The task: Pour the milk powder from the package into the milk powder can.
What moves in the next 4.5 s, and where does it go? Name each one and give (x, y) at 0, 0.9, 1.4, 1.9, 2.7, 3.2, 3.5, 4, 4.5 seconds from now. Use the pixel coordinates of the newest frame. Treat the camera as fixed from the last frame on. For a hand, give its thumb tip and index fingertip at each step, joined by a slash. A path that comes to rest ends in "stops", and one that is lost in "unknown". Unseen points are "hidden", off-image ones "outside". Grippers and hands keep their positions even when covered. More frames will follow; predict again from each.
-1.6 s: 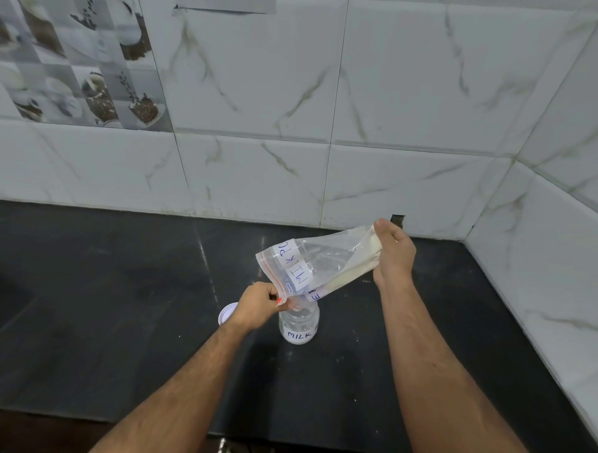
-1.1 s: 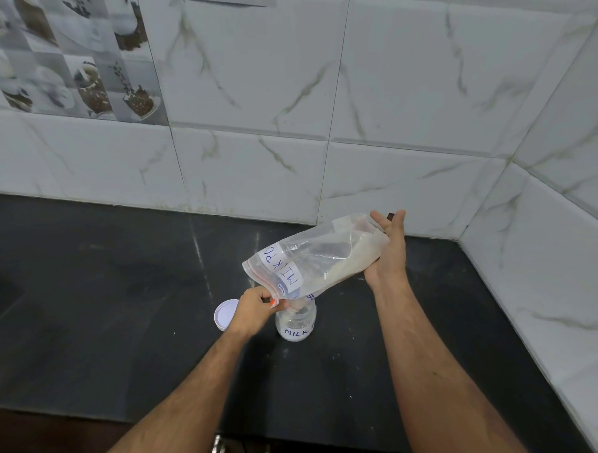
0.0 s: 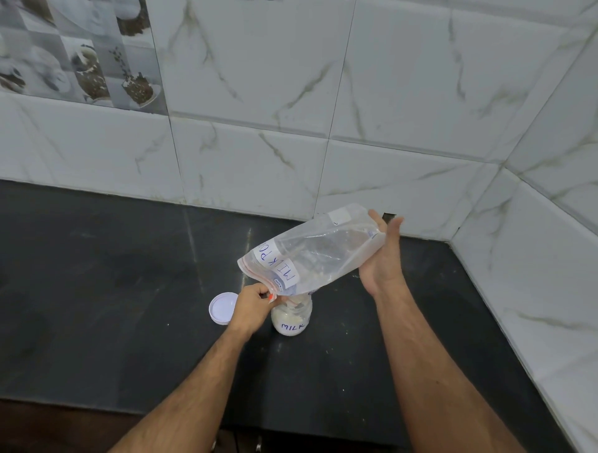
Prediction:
clear zip bag labelled MILK POWDER: (314, 251) (291, 246) (287, 245) (292, 244) (319, 251) (335, 260) (336, 263) (341, 267) (345, 257)
left hand: (287, 297)/(282, 297) (283, 292)/(285, 290) (282, 293)/(278, 297) (285, 293)/(284, 285) (289, 290)/(287, 282) (303, 294)/(291, 268) (285, 264)/(290, 259) (288, 246)/(292, 249) (300, 239)/(304, 239)
right hand: (389, 210)/(362, 212) (335, 200)/(334, 193) (325, 195)/(322, 188) (339, 201)/(336, 194) (377, 220)/(363, 228) (364, 273)/(368, 262) (370, 278)/(373, 263) (375, 266)/(375, 263) (387, 276)/(378, 271)

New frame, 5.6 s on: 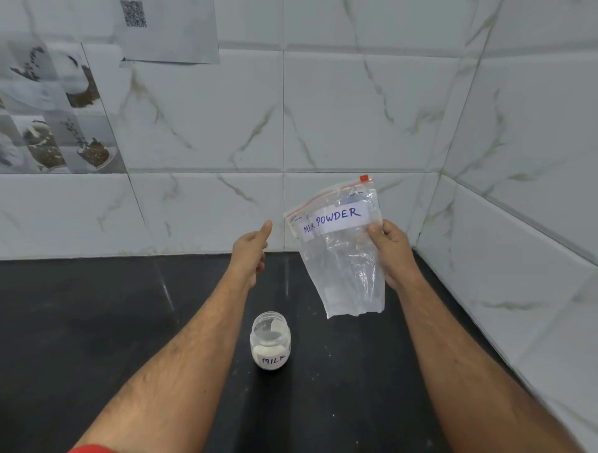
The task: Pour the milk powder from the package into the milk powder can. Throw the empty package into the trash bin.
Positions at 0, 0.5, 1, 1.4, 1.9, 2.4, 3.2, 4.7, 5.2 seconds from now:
clear zip bag labelled MILK POWDER: (340, 246) (343, 237) (345, 234) (341, 258) (335, 249) (350, 234) (407, 304) outside outside
left hand: (270, 222)/(269, 236) (309, 247)/(312, 249) (298, 238)/(299, 235) (293, 242)/(288, 219) (285, 231)/(285, 234) (288, 247)/(297, 250) (350, 306)/(364, 294) outside outside
right hand: (368, 226)/(360, 227) (385, 219)/(378, 221) (393, 223)/(395, 208) (388, 233)/(388, 214) (392, 227)/(388, 230) (404, 241)/(400, 239) (452, 296)/(438, 297) outside outside

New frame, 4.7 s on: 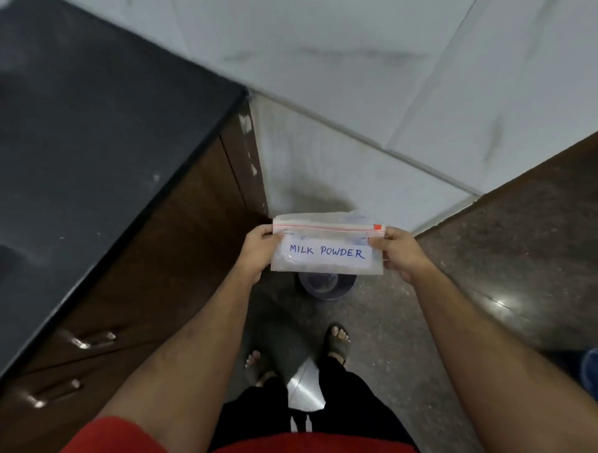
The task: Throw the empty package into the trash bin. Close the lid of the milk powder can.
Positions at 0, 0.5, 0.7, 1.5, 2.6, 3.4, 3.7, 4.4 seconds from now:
clear zip bag labelled MILK POWDER: (327, 246) (345, 263) (341, 268) (318, 262) hidden hidden hidden hidden
left hand: (282, 234)/(282, 230) (313, 258)/(301, 254) (328, 275)/(326, 271) (304, 273)/(296, 261) outside outside outside outside
right hand: (369, 244)/(366, 237) (369, 261)/(366, 258) (357, 268)/(355, 266) (323, 263)/(323, 254) outside outside outside outside

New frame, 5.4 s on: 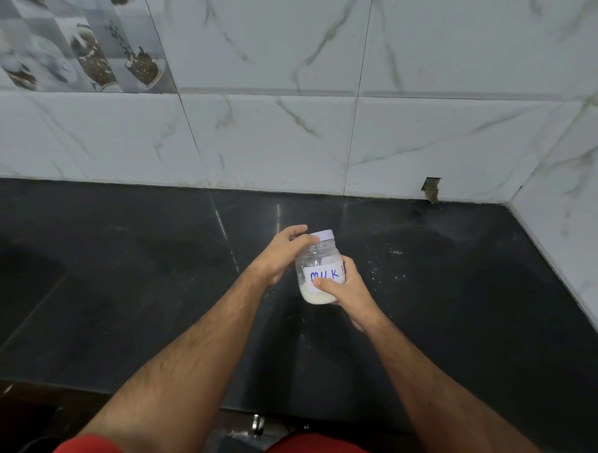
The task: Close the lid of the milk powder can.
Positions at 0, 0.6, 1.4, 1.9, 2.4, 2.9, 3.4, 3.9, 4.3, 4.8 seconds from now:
clear jar with MILK label: (320, 271) (319, 271) (321, 269) (331, 264) (327, 267) (323, 266) (325, 266) (341, 257) (341, 259) (365, 254)
round pale lavender jar lid: (318, 236) (315, 235) (318, 235) (326, 235) (324, 233) (324, 232) (325, 232) (342, 228) (344, 230) (369, 228)
left hand: (318, 239)/(308, 231) (327, 218)/(326, 239) (332, 224)/(329, 240) (309, 233)/(308, 230) (347, 227)/(331, 232) (339, 230)/(325, 232) (341, 229)/(328, 231) (318, 228)/(321, 238) (323, 244)/(327, 249) (351, 244)/(351, 242)
right hand: (311, 283)/(326, 259) (312, 278)/(320, 258) (309, 287)/(321, 257) (316, 282)/(339, 249) (310, 282)/(330, 252) (309, 278)/(320, 256) (312, 280)/(321, 256) (319, 270)/(345, 244) (340, 265)/(344, 254) (371, 269)/(373, 252)

